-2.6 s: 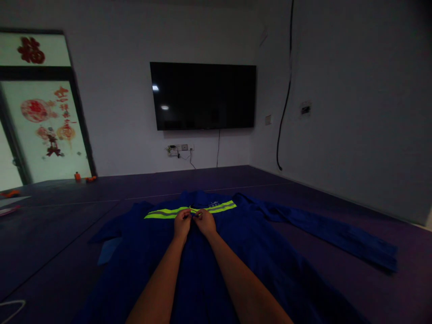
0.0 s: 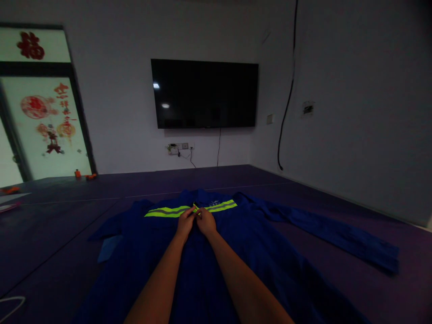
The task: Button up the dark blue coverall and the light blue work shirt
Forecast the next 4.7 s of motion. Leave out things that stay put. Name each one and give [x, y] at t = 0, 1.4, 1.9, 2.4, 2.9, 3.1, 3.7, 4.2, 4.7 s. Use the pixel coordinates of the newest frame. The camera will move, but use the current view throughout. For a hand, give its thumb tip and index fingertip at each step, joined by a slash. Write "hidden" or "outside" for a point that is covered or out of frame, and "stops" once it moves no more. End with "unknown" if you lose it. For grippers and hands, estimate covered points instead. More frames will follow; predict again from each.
left hand: [196, 214]/[197, 208] [196, 214]/[197, 207] [195, 214]/[196, 207] [190, 213]/[191, 210] [191, 215]/[192, 213] [191, 215]/[192, 213] [191, 216]/[193, 213] [191, 216]/[193, 214] [191, 229]/[194, 225]
right hand: [198, 218]/[196, 215] [198, 218]/[196, 216] [198, 217]/[195, 215] [198, 216]/[195, 216] [198, 217]/[196, 216] [198, 217]/[196, 216] [198, 216]/[196, 215] [196, 214]/[195, 215] [198, 237]/[196, 231]

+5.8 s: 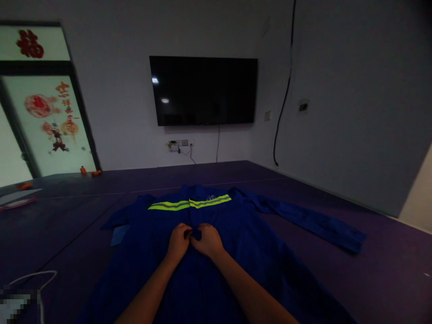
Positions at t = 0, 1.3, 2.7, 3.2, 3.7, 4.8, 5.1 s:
right hand: [193, 238]/[196, 234] [197, 237]/[197, 232] [196, 228]/[191, 230] stops

